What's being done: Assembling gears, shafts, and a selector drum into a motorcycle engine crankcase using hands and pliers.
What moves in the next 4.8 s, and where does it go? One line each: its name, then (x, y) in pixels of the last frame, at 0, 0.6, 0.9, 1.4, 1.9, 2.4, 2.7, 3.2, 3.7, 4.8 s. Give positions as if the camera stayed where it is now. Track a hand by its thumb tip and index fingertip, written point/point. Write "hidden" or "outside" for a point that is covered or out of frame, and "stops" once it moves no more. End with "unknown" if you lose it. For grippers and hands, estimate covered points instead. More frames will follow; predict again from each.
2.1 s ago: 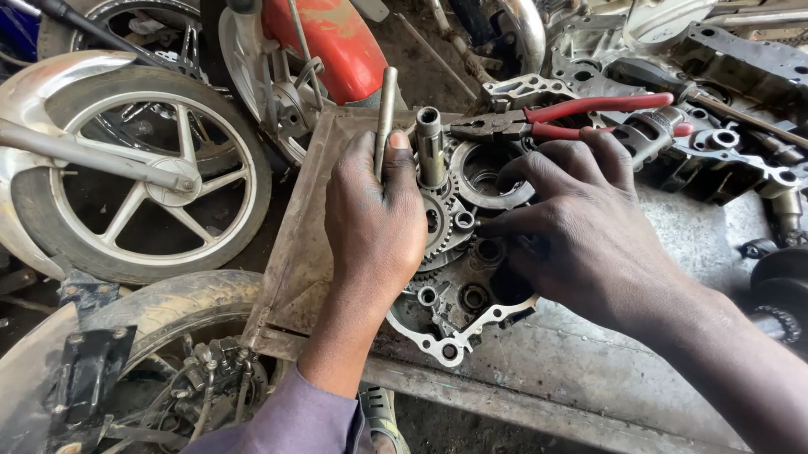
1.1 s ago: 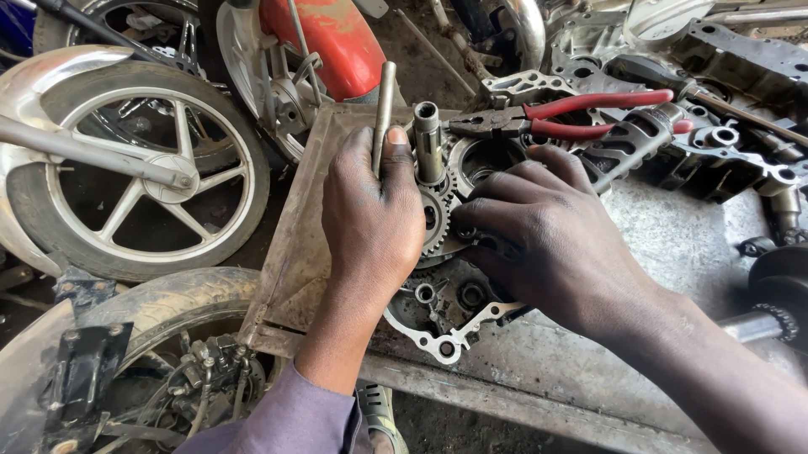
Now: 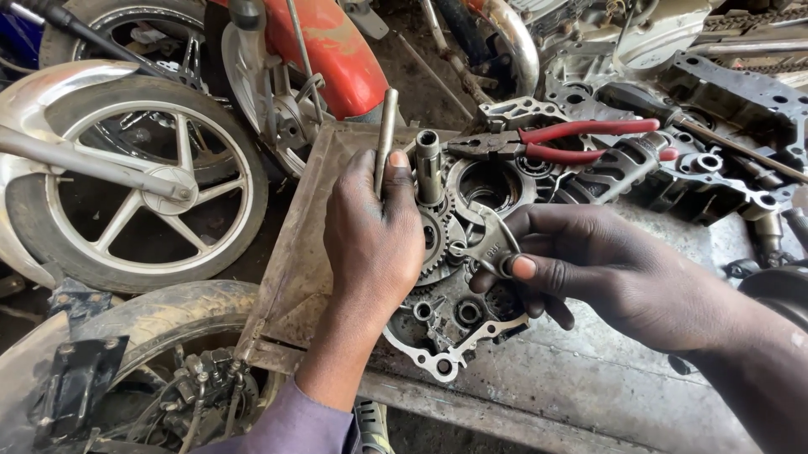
metal gear shift fork: (490, 240) (488, 245) (487, 243) (487, 243) (490, 229) (462, 259) (456, 258) (458, 254) hidden hidden
right hand: (506, 265)/(483, 277) (502, 269)/(504, 285) (501, 268)/(504, 286) (502, 268)/(504, 284) (503, 261)/(488, 260) (480, 275)/(461, 266) (478, 271)/(458, 256) (473, 274)/(465, 255) (449, 268)/(482, 251) (456, 260)/(490, 271)

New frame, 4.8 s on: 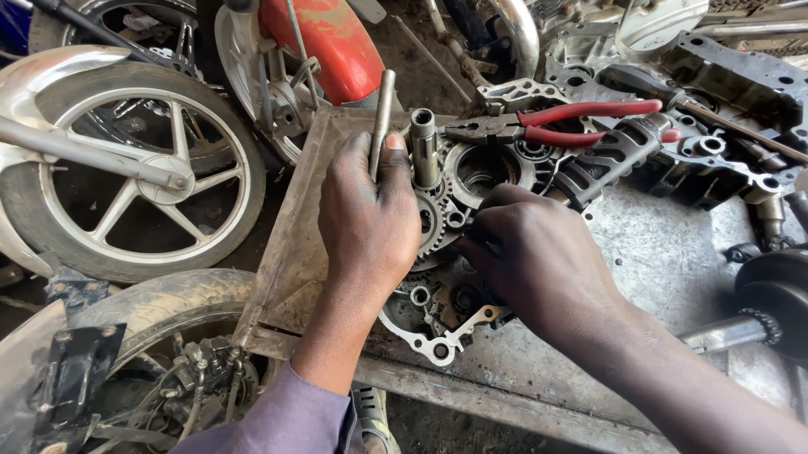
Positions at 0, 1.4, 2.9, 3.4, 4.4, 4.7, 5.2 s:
metal gear shift fork: hidden (466, 233) hidden hidden (509, 218) stops
right hand: (454, 246)/(488, 257) (466, 258)/(505, 273) (468, 283)/(488, 287) (484, 245)/(485, 262) (530, 223)/(485, 175) (519, 223)/(481, 176) (525, 228)/(482, 180)

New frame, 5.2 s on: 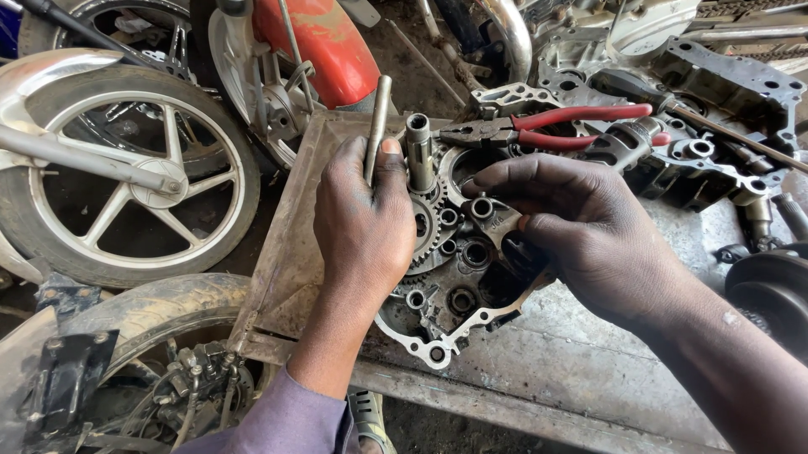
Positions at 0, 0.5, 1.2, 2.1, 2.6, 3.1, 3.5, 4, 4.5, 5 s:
metal gear shift fork: (499, 224) (515, 187) (521, 191) (480, 211) (474, 215) (469, 225) (473, 232) hidden hidden hidden
right hand: (515, 233)/(473, 185) (529, 229)/(495, 148) (523, 190)/(520, 180) (486, 230)/(488, 221) (477, 222)/(465, 213) (483, 255)/(460, 210) (488, 254)/(485, 241) (458, 239)/(479, 228) (468, 235)/(485, 219) (469, 243)/(491, 268)

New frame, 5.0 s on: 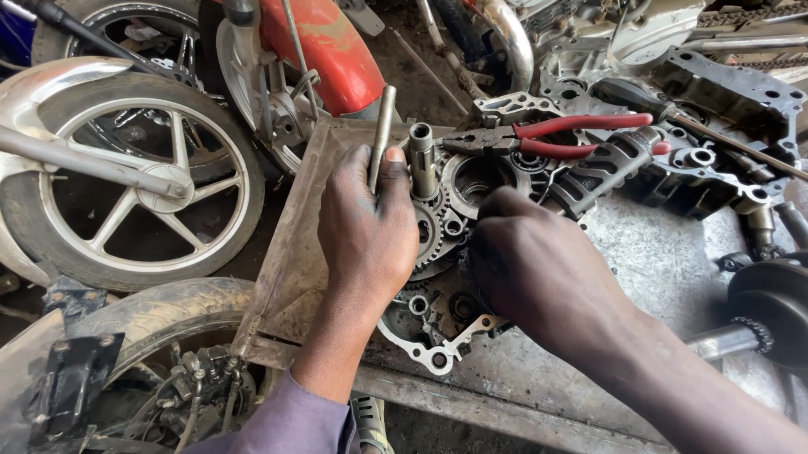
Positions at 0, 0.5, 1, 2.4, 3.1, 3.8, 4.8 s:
right hand: (473, 249)/(494, 275) (456, 287)/(479, 294) (457, 286)/(484, 303) (458, 303)/(478, 301) (469, 290)/(483, 286) (469, 286)/(498, 300) (493, 220)/(488, 215)

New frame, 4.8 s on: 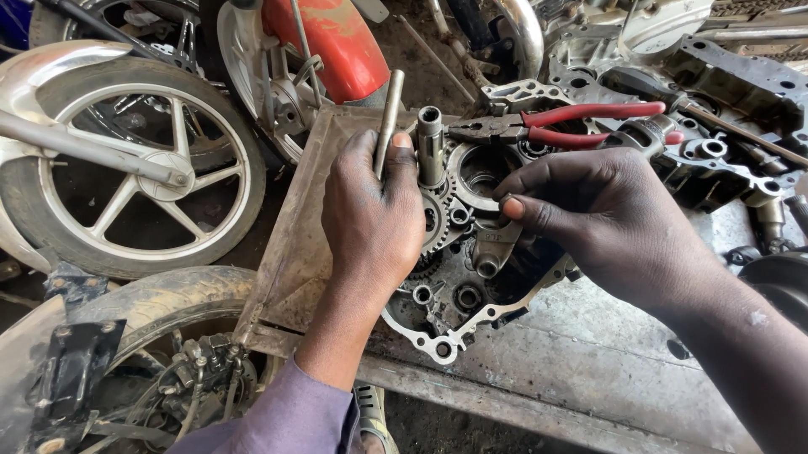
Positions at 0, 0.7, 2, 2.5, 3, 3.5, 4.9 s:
metal gear shift fork: (495, 242) (493, 242) (485, 274) (480, 265) (469, 270) (460, 269) (440, 262)
right hand: (500, 208)/(495, 203) (498, 209)/(493, 209) (488, 288)/(487, 281) (476, 277)/(495, 271) (493, 281)/(481, 270) (481, 278)/(481, 276) (486, 286)/(446, 275)

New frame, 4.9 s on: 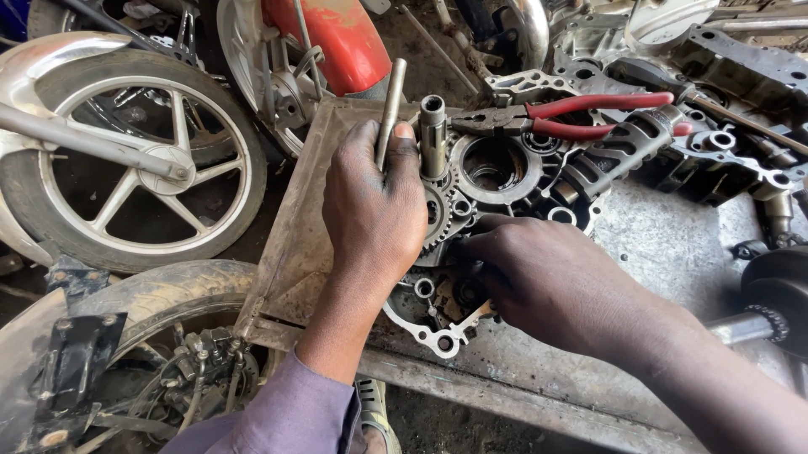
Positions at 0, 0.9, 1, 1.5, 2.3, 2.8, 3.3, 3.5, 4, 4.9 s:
right hand: (488, 280)/(448, 269) (532, 245)/(496, 274) (545, 233)/(507, 243) (489, 270)/(503, 299) (471, 293)/(496, 317) (514, 197)/(516, 268) (507, 174)/(488, 242) (490, 190)/(520, 253) (493, 195)/(494, 253) (677, 92)/(670, 84)

